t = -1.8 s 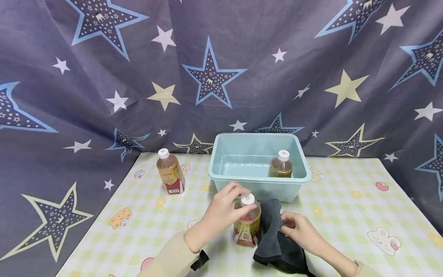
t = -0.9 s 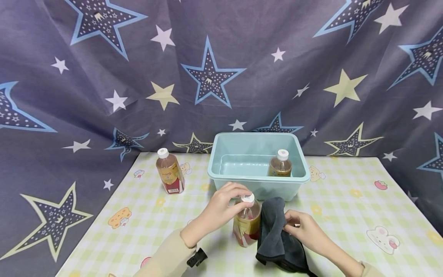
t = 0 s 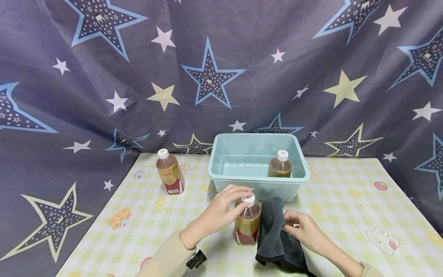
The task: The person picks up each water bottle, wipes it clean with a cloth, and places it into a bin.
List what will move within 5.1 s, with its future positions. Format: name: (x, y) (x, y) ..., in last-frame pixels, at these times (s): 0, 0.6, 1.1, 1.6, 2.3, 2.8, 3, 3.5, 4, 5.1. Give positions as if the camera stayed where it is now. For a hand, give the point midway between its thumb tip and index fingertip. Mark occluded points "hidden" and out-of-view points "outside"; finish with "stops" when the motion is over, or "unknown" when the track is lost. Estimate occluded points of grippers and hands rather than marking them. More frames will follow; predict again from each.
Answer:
dark gray cloth: (278, 241) (274, 232) (267, 230) (268, 234) (271, 244) (271, 246) (271, 246) (268, 238) (267, 233) (271, 246)
right hand: (275, 224) (271, 216) (262, 213) (263, 215) (261, 224) (261, 228) (262, 226) (263, 218) (261, 214) (261, 228)

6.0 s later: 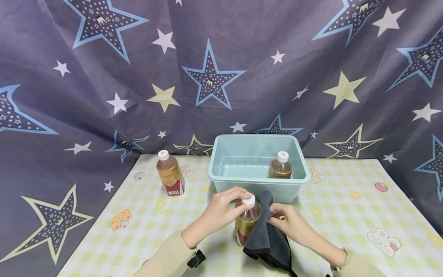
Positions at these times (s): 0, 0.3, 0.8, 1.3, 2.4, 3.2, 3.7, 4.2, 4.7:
dark gray cloth: (267, 237) (267, 236) (270, 243) (271, 247) (278, 243) (279, 243) (278, 243) (276, 240) (272, 233)
right hand: (262, 218) (261, 217) (262, 223) (262, 228) (273, 227) (273, 227) (272, 227) (272, 224) (267, 217)

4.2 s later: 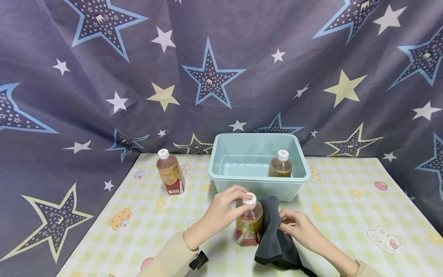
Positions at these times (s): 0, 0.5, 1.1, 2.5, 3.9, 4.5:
right hand: (272, 223) (267, 216) (264, 216) (262, 222) (264, 218) (263, 224)

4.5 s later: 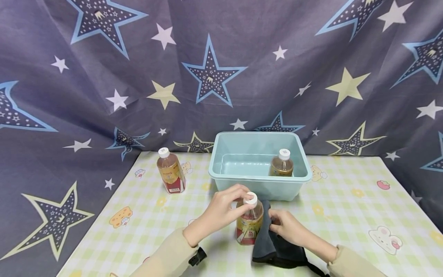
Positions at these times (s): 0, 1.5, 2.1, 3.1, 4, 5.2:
tea bottle with white cap: (249, 222) (248, 222) (249, 221) (249, 218) (249, 153) (255, 155)
dark gray cloth: (273, 243) (270, 231) (272, 237) (279, 246) (278, 250) (278, 250)
left hand: (247, 203) (247, 203) (247, 203) (244, 193) (247, 123) (253, 133)
right hand: (264, 224) (265, 213) (265, 219) (271, 230) (272, 238) (272, 239)

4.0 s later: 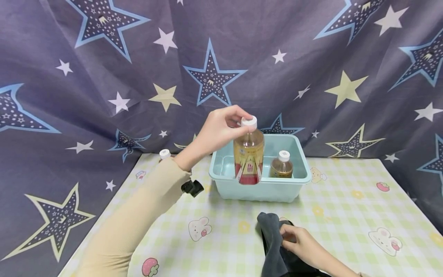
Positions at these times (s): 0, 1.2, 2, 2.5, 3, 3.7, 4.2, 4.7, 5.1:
tea bottle with white cap: (248, 154) (255, 157) (255, 165) stops
left hand: (247, 124) (253, 135) (253, 151) (253, 153) (253, 153) (225, 145) (197, 145) (173, 144) (164, 146)

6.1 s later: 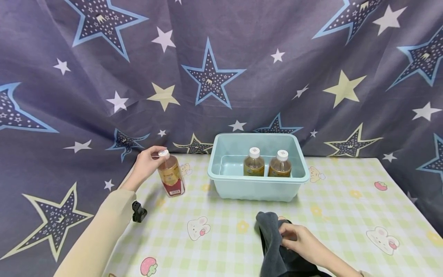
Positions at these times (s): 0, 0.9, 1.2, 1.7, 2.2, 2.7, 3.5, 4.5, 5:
tea bottle with white cap: (170, 175) (191, 189) (204, 194) (227, 206) (241, 216) (248, 219) stops
dark gray cloth: (277, 250) (279, 248) (279, 247) (279, 246) (280, 245) (281, 244) (275, 234) (269, 233) (271, 242)
left hand: (163, 152) (184, 165) (198, 172) (226, 186) (241, 195) (248, 201) (247, 206) stops
right hand: (271, 238) (272, 235) (273, 233) (273, 232) (274, 231) (275, 228) (271, 217) (263, 216) (263, 224)

